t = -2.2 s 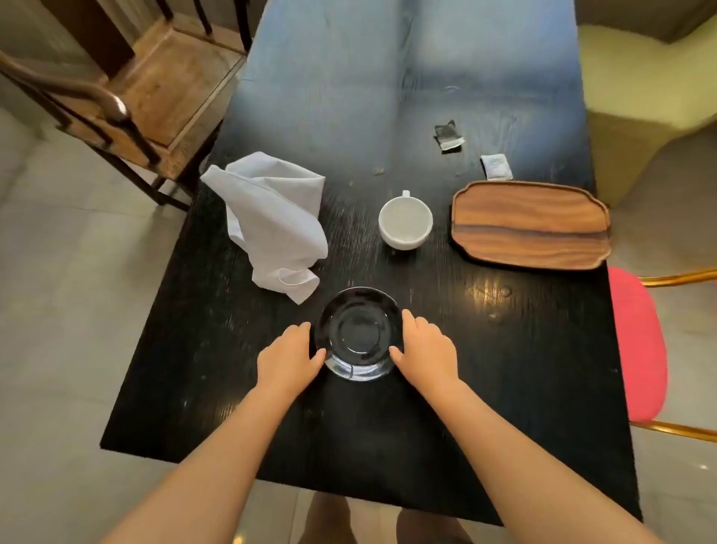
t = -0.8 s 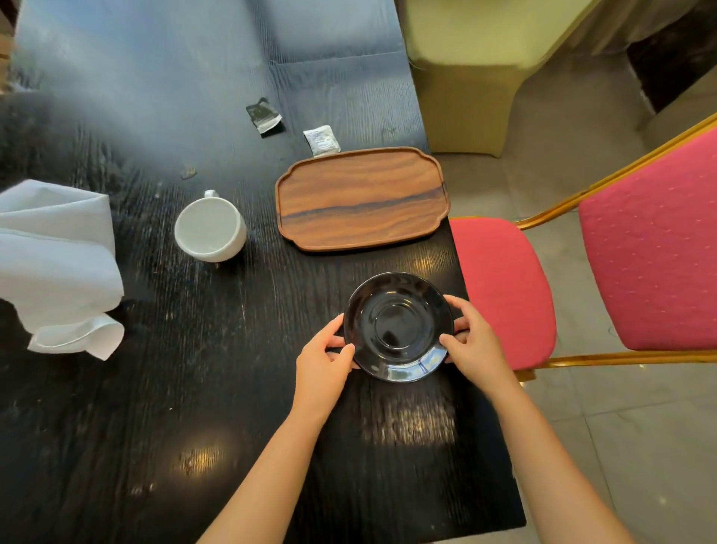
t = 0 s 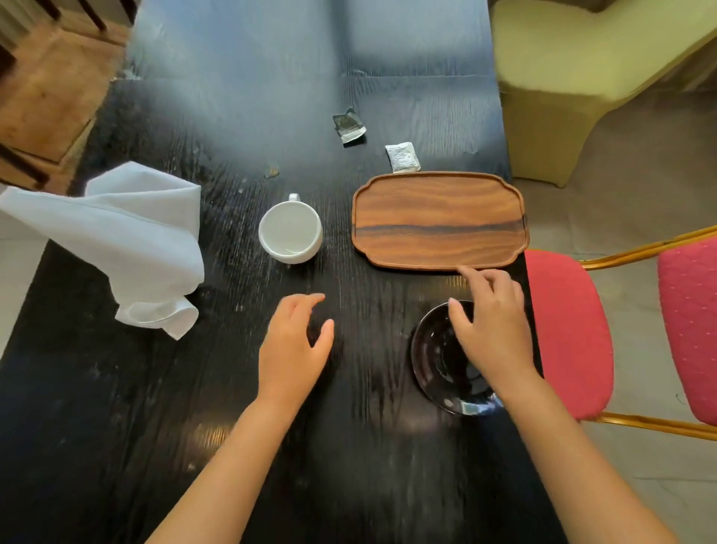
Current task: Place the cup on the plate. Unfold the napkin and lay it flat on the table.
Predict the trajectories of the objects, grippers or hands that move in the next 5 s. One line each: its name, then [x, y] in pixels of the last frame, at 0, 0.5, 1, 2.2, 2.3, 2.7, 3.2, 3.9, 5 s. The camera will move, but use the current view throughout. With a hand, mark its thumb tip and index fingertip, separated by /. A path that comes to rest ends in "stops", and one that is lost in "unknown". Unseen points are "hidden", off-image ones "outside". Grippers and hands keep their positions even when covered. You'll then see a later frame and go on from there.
white cup: [290, 231] [291, 232] [301, 246] [473, 346] [470, 347] [468, 350] [466, 351] [483, 336] [483, 336]
white cloth napkin: [132, 241] [132, 241] [132, 241] [132, 241] [132, 241] [132, 241] [132, 241] [132, 241] [136, 258]
left hand: [329, 323]/[321, 295] [289, 276]/[283, 255] [271, 262]/[249, 235] [460, 354]/[457, 323] [458, 356]/[454, 326] [451, 359]/[433, 322] [450, 364]/[441, 327] [266, 322]/[264, 312] [3, 189]/[24, 179]
right hand: [453, 301]/[462, 265] [317, 259]/[312, 236] [319, 278]/[326, 263] [511, 356]/[511, 334] [511, 357]/[510, 333] [507, 358]/[508, 328] [511, 359]/[506, 329] [337, 307]/[339, 276] [45, 208]/[28, 206]

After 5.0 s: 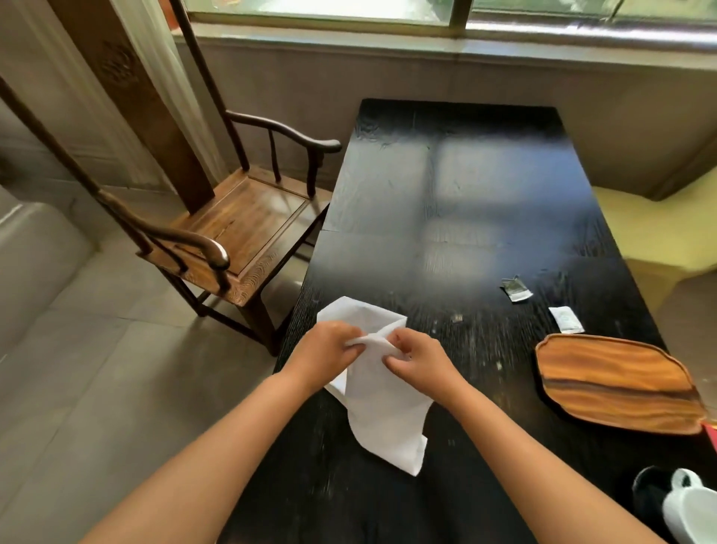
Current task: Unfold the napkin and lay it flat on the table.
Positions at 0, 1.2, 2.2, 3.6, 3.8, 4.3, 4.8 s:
white cloth napkin: [379, 387] [560, 475] [468, 335] [439, 515] stops
left hand: [362, 342]/[366, 332] [560, 425]/[538, 394] [326, 265]/[333, 254] outside outside outside outside/[313, 518]
right hand: [386, 357]/[386, 358] outside outside outside outside outside outside

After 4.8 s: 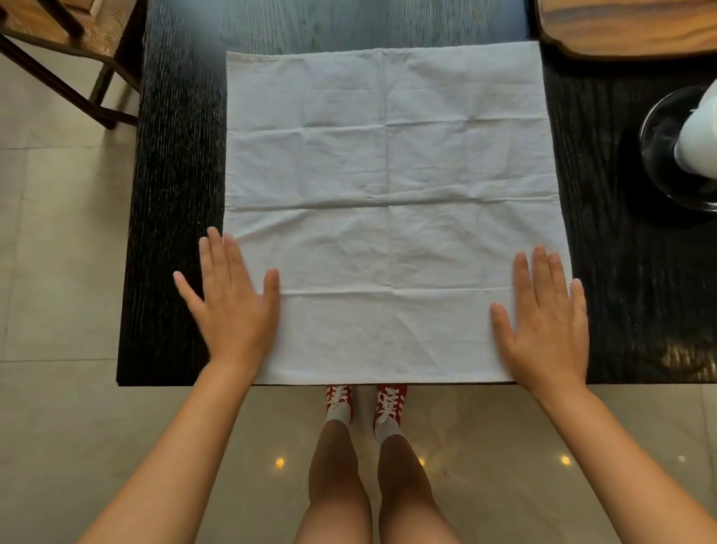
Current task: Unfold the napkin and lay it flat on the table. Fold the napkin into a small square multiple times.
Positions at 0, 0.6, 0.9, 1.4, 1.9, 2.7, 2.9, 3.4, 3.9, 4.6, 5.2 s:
white cloth napkin: [389, 207] [388, 206] [388, 206] [388, 206] [388, 206] [388, 206] [388, 206] [390, 213] [388, 270] [382, 215] [378, 192]
left hand: [276, 269]/[228, 231] [353, 162]/[352, 106] [331, 125]/[323, 69] [329, 124]/[321, 68] [324, 129]/[317, 73] [332, 283]/[319, 235] [324, 397]/[317, 343] [281, 382]/[282, 378] [254, 404]/[256, 408] [272, 151]/[271, 151] [256, 102]/[263, 104]
right hand: [498, 302]/[526, 254] [496, 299]/[523, 259] [453, 259]/[484, 208] [491, 171]/[535, 130] [450, 93]/[466, 41] [460, 254]/[466, 201] [471, 368]/[472, 312] [501, 383]/[502, 374] [526, 411]/[534, 422] [483, 149]/[489, 147] [469, 97]/[476, 102]

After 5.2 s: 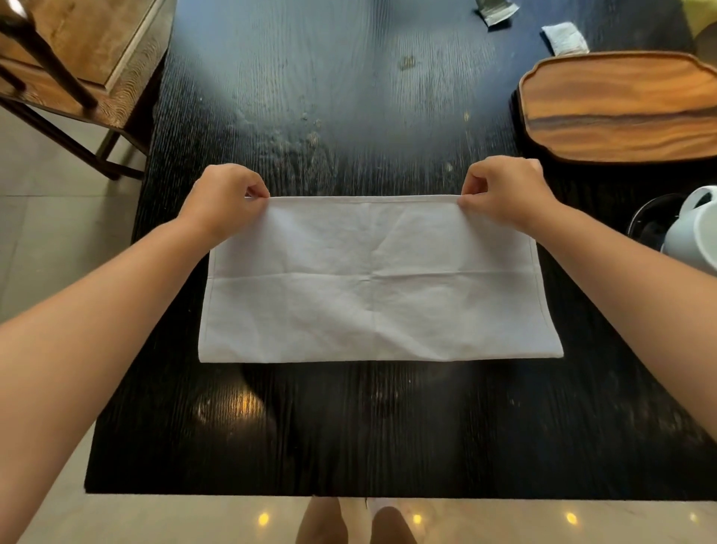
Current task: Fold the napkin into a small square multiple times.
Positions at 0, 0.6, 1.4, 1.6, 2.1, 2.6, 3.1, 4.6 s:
white cloth napkin: [373, 277] [378, 353] [376, 355] [376, 355] [376, 355] [376, 355] [376, 355] [373, 360]
left hand: [255, 193]/[263, 193] [265, 258]/[268, 241] [271, 315]/[256, 263] [272, 317]/[257, 264] [271, 315]/[257, 263] [285, 313]/[260, 268] [293, 405]/[278, 347] [481, 441]/[460, 371]
right hand: [462, 192]/[469, 197] [470, 265]/[474, 271] [443, 265]/[458, 224] [337, 314]/[354, 261] [416, 346]/[450, 295] [478, 396]/[499, 342] [480, 398]/[500, 345] [562, 432]/[562, 424]

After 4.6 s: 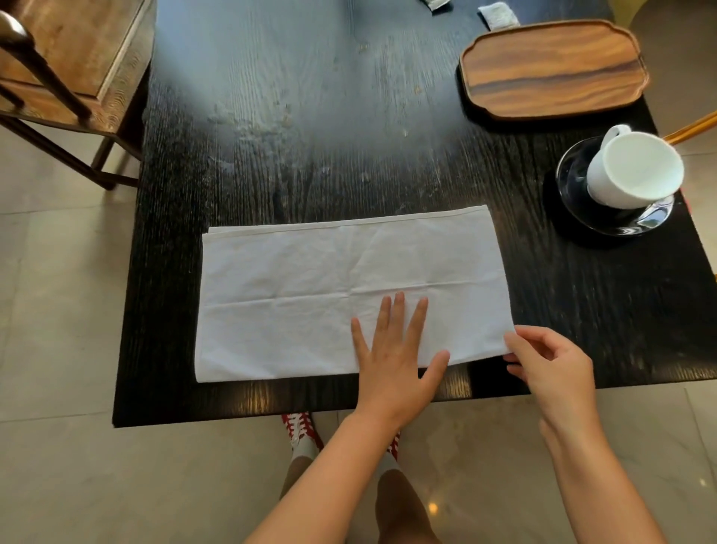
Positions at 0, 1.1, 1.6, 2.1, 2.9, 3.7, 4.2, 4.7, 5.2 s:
white cloth napkin: [350, 295] [263, 290] [270, 297] [276, 299] [276, 299] [276, 299] [281, 304] [325, 350] [319, 352]
left hand: [441, 348]/[421, 295] [212, 254]/[218, 249] [204, 265]/[204, 259] [226, 270]/[219, 233] [227, 272]/[219, 235] [297, 319]/[288, 270] [250, 366]/[251, 319] [258, 441]/[277, 384] [240, 396]/[243, 382]
right hand: [506, 333]/[505, 326] [185, 348]/[191, 342] [208, 381]/[201, 379] [227, 388]/[220, 361] [336, 265]/[347, 223] [334, 350]/[334, 304] [337, 354]/[339, 308] [393, 429]/[379, 359] [404, 376]/[398, 371]

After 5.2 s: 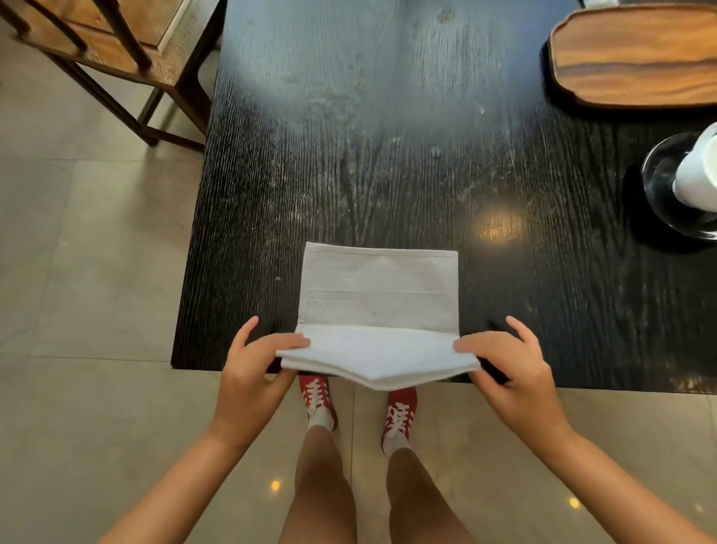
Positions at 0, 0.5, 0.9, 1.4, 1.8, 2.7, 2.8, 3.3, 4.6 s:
white cloth napkin: [380, 320] [385, 286] [383, 285] [380, 286] [380, 287] [397, 317] [398, 316] [398, 314] [394, 272]
left hand: [303, 351]/[301, 340] [308, 265]/[312, 264] [307, 261]/[303, 254] [386, 289]/[379, 248] [344, 289]/[332, 241] [432, 318]/[447, 255] [432, 317]/[448, 253] [344, 354]/[366, 314] [387, 277]/[372, 235]
right hand: [466, 352]/[456, 347] [461, 278]/[459, 285] [458, 272]/[459, 286] [400, 285]/[402, 245] [421, 299]/[421, 251] [443, 387]/[420, 370] [440, 386]/[420, 372] [446, 372]/[437, 355] [405, 263]/[403, 224]

